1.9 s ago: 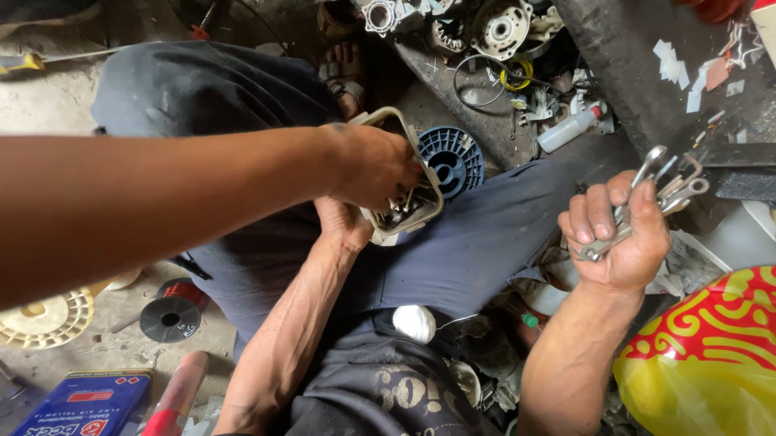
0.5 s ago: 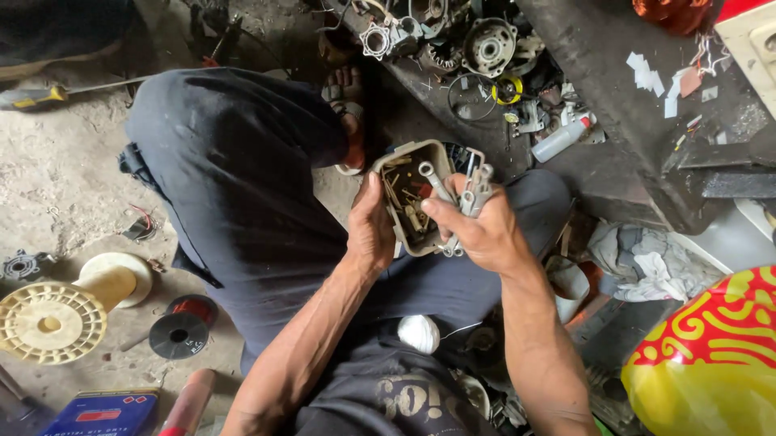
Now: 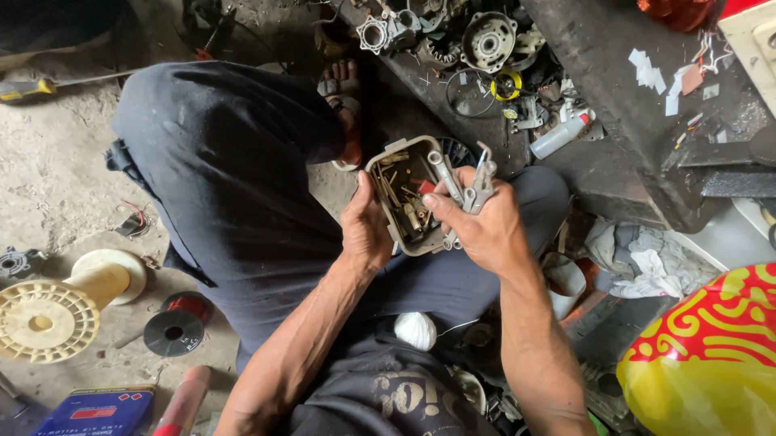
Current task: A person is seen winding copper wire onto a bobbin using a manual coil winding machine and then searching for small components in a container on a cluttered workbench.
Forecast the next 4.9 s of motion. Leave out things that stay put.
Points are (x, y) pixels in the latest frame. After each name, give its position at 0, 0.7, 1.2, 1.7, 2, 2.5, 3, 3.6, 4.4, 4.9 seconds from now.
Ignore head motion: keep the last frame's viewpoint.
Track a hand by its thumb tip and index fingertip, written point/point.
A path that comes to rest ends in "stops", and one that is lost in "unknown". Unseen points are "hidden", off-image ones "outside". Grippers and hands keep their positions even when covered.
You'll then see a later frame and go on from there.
beige plastic parts container: (412, 196) (416, 208) (405, 222) (400, 204) (401, 189) (395, 191) (399, 198) (404, 193) (395, 196) (400, 199)
bunch of metal wrenches: (466, 194) (507, 178) (481, 194) (468, 232) (471, 223) (465, 230) (463, 235) (485, 233) (387, 204) hidden
left hand: (363, 168)/(383, 157) (379, 167)/(401, 158) (352, 168)/(374, 165) (335, 178)/(347, 160) (336, 178)/(348, 156) (331, 174)/(353, 153) (339, 176)/(349, 151) (331, 171)/(356, 150) (349, 181)/(364, 156) (368, 188)/(375, 162)
right hand: (428, 199)/(436, 201) (470, 175)/(474, 176) (452, 199)/(455, 200) (443, 209)/(441, 216) (443, 210)/(441, 215) (439, 211)/(436, 219) (436, 216)/(434, 222) (454, 213)/(451, 220) (417, 217)/(411, 197) (420, 224)/(396, 186)

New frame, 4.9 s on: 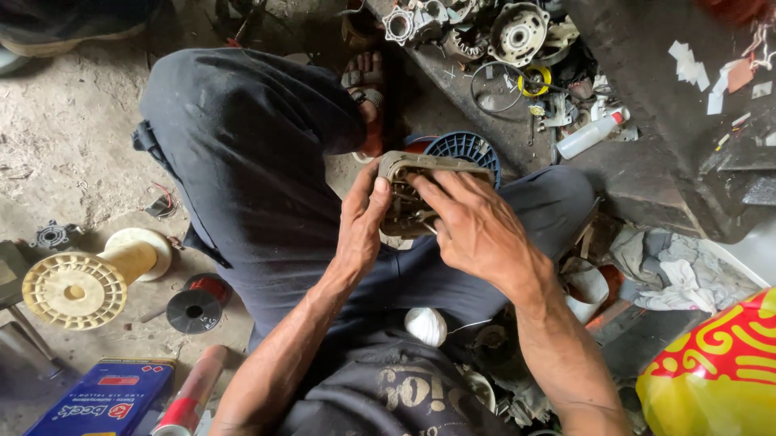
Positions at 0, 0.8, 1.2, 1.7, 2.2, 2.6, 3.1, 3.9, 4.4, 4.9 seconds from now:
beige plastic parts container: (418, 191) (622, 313) (592, 348) (676, 331) hidden hidden hidden hidden hidden hidden
white ball of string: (426, 326) (426, 326) (426, 326) (426, 326) (426, 326) (498, 380) (587, 369) stops
left hand: (387, 182)/(395, 157) (520, 248)/(527, 238) (538, 242)/(539, 227) (580, 271)/(583, 246) (554, 251)/(552, 238) (551, 247)/(552, 236) outside outside outside outside
right hand: (438, 219)/(415, 181) (586, 362)/(589, 353) (547, 384)/(551, 380) (528, 371)/(541, 359) (461, 376)/(463, 352) (486, 392)/(494, 359) (612, 355)/(629, 326) outside outside outside

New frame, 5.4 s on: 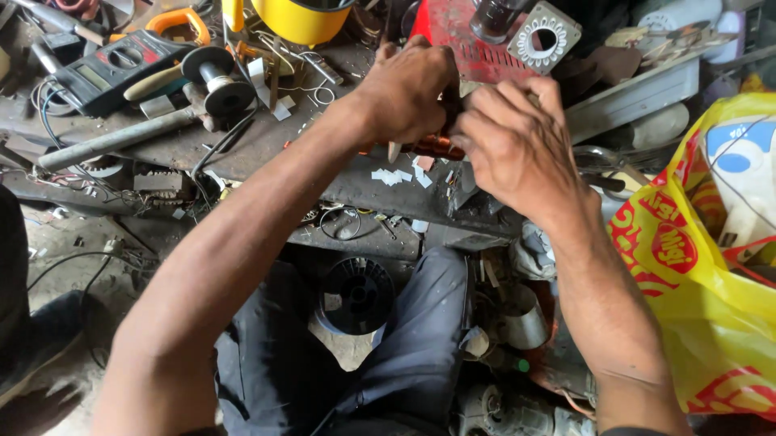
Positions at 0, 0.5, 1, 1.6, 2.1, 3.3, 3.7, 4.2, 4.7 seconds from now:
copper wire bobbin with metal discs: (439, 142) (430, 132) (445, 128) (441, 128) (442, 131) (459, 132) (455, 130) (453, 129) (441, 126)
left hand: (424, 109)/(429, 108) (409, 173)/(409, 49) (412, 170)/(412, 53) (414, 172)/(412, 56) (419, 175)/(411, 62) (409, 170)/(404, 65) (409, 169)/(404, 64) (404, 169)/(399, 60) (414, 168)/(414, 66)
right hand: (460, 130)/(467, 134) (460, 122)/(447, 123) (481, 104)/(472, 104) (466, 115)/(475, 118) (474, 116)/(454, 117) (495, 118)/(497, 118) (520, 121)/(481, 112) (506, 120)/(486, 111) (462, 120)/(460, 118)

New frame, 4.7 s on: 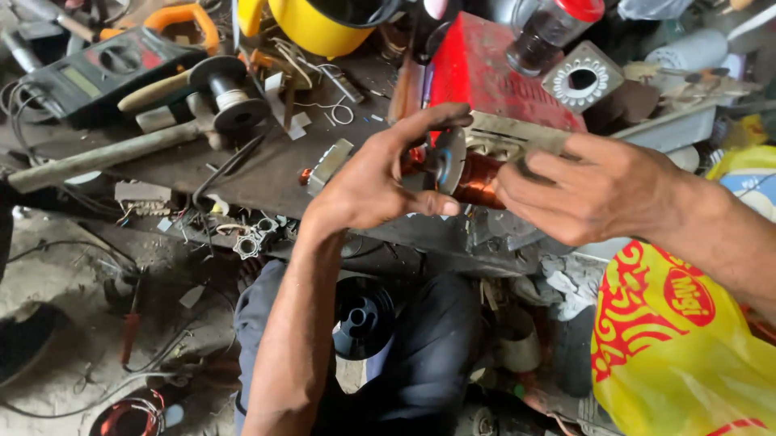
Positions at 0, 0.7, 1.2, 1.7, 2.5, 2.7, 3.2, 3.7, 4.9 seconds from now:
copper wire bobbin with metal discs: (481, 178) (477, 183) (480, 184) (466, 170) (484, 171) (475, 175) (471, 174) (463, 172) (481, 164)
left hand: (448, 220)/(462, 112) (452, 225)/(464, 112) (450, 210)/(452, 95) (458, 139)/(461, 122) (453, 160)/(463, 159) (460, 150)/(450, 154) (450, 157)/(464, 152) (463, 136)/(469, 137) (449, 166)/(449, 84)
right hand: (505, 175)/(504, 173) (484, 175)/(477, 161) (480, 153)/(474, 142) (479, 158)/(480, 145) (492, 179)/(493, 158) (491, 176)/(494, 173) (492, 168)/(499, 170) (487, 173)/(479, 174) (488, 135)/(480, 105)

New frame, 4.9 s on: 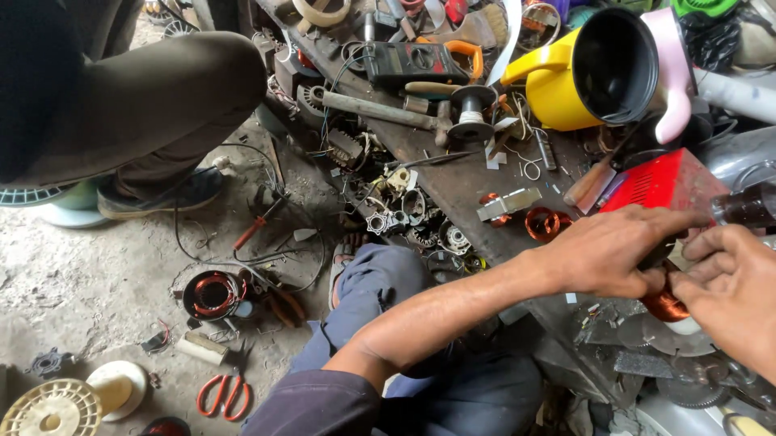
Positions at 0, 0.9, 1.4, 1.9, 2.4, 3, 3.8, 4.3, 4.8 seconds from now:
copper wire bobbin with metal discs: (668, 297) (674, 300) (672, 300) (671, 301) (674, 306) (666, 302) (660, 299) (685, 305) (677, 301)
left hand: (649, 278)/(699, 219) (655, 277)/(707, 208) (652, 279)/(705, 208) (654, 280)/(706, 207) (653, 287)/(702, 212) (648, 285)/(699, 211) (627, 310)/(705, 225) (616, 311)/(700, 244) (613, 293)/(678, 253)
right hand: (681, 280)/(691, 252) (704, 297)/(686, 271) (687, 291)/(691, 301) (705, 301)/(686, 275) (689, 298)/(691, 291) (687, 298)/(688, 303) (682, 303)/(691, 324) (686, 313)/(693, 293) (684, 293)/(705, 307)

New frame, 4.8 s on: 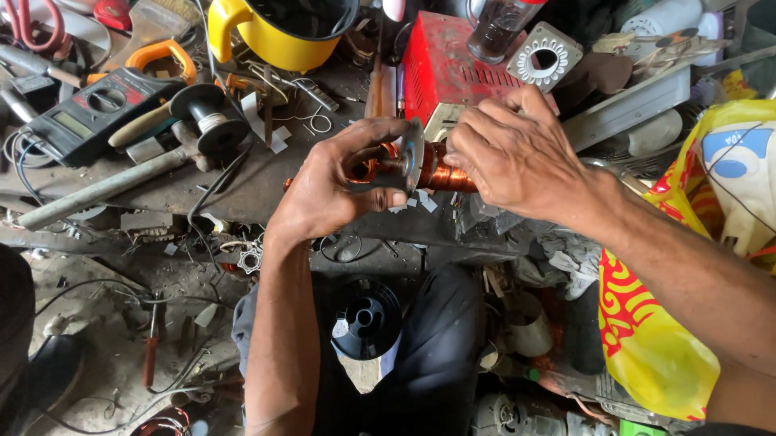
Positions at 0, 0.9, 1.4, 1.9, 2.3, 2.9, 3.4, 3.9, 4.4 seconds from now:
copper wire bobbin with metal discs: (444, 167) (443, 168) (429, 161) (445, 164) (442, 160) (446, 161) (438, 159) (454, 163) (453, 158)
left hand: (397, 206)/(407, 133) (406, 177)/(406, 172) (420, 139)/(423, 131) (430, 132)/(435, 121) (425, 153)/(424, 148) (424, 138)/(423, 120) (413, 173)/(415, 146) (428, 130)/(425, 112) (439, 179)/(413, 85)
right hand: (448, 152)/(468, 151) (436, 152)/(435, 148) (433, 159)/(442, 163) (427, 156)/(427, 147) (435, 148)/(432, 141) (443, 175)/(454, 168) (438, 134)/(422, 111) (437, 165)/(444, 169) (461, 133)/(455, 130)

